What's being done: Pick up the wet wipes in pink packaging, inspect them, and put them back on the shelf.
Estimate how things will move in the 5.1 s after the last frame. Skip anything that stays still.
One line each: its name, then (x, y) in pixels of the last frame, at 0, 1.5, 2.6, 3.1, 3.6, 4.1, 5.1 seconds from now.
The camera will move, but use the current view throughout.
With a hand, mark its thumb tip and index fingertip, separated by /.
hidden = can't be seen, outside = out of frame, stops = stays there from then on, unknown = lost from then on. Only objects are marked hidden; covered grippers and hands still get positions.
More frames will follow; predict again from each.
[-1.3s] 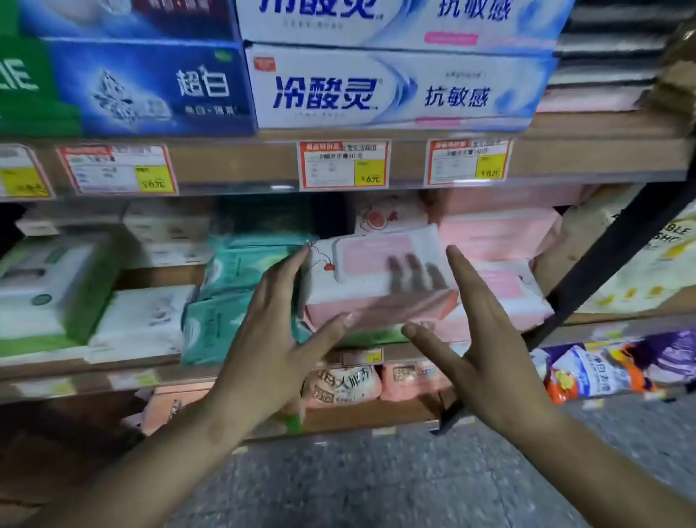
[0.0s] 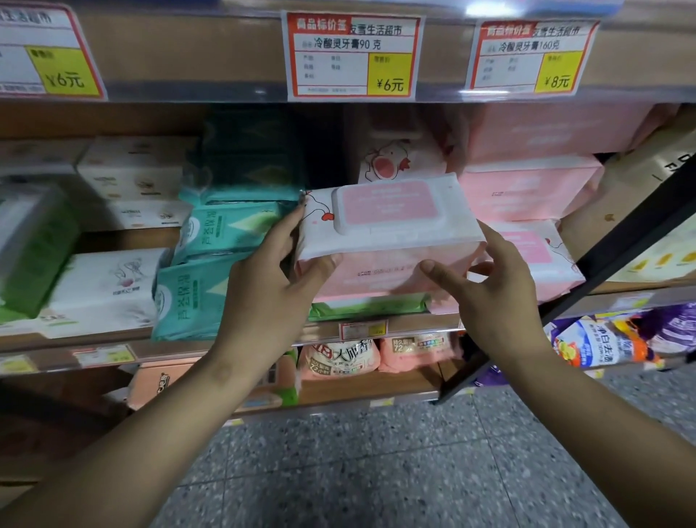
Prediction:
pink and white wet wipes pack: (389, 236) (379, 238) (402, 259) (446, 276) (485, 313) (534, 331) (595, 352)
left hand: (337, 256)/(311, 198) (356, 296)/(318, 203) (334, 290)/(302, 226) (329, 230)/(355, 248) (406, 282)/(400, 269) (457, 331)/(409, 293) (671, 442)/(592, 349)
right hand: (425, 261)/(453, 219) (421, 255)/(436, 233) (465, 239)/(461, 242) (531, 286)/(530, 256) (578, 342)/(595, 290) outside/(627, 305) outside/(670, 408)

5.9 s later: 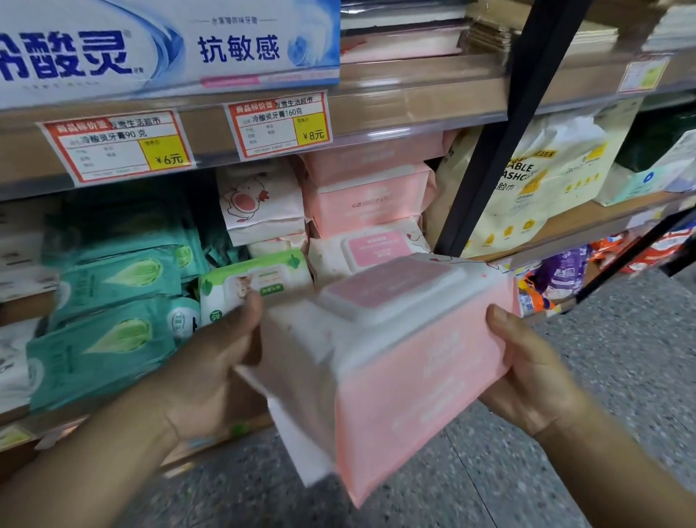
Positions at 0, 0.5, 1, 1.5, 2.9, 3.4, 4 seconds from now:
pink and white wet wipes pack: (386, 354) (390, 316) (394, 263) (384, 243) (389, 222) (387, 215) (388, 224)
left hand: (282, 294)/(341, 309) (376, 345)/(319, 277) (368, 292)/(320, 216) (352, 275)/(318, 217) (363, 266)/(331, 208) (364, 265)/(332, 207) (353, 267)/(327, 205)
right hand: (510, 338)/(446, 296) (455, 313)/(446, 278) (449, 276)/(439, 238) (424, 252)/(426, 218) (429, 240)/(488, 200) (431, 238)/(476, 206) (445, 275)/(458, 244)

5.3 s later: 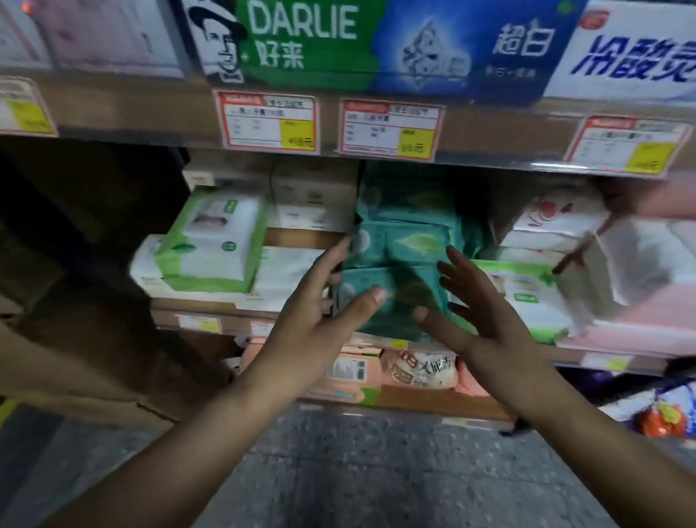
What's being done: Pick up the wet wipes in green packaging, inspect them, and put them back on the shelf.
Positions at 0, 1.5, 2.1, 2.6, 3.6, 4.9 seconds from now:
green and white wet wipes pack: (215, 237) (194, 232) (193, 231) (180, 230) (485, 265) (599, 286)
left hand: (383, 287)/(355, 233) (241, 276)/(176, 233) (209, 261)/(165, 220) (152, 256)/(137, 216) (441, 263)/(400, 195) (547, 305)/(540, 226)
right hand: (423, 317)/(446, 240) (204, 278)/(226, 246) (236, 273)/(258, 241) (258, 243)/(298, 210) (507, 306)/(518, 249) (597, 329)/(629, 266)

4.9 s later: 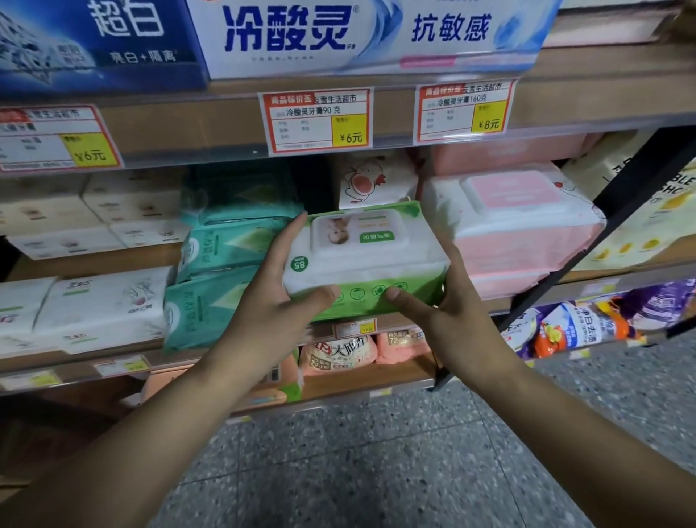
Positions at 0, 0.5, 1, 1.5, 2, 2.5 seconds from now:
left hand: (338, 285)/(313, 208) (333, 287)/(326, 224) (326, 260)/(326, 211) (333, 274)/(329, 224) (344, 278)/(315, 220) (350, 276)/(316, 224)
right hand: (395, 296)/(416, 229) (386, 291)/(411, 231) (385, 271)/(402, 223) (383, 274)/(400, 217) (415, 294)/(442, 276) (407, 275)/(425, 319)

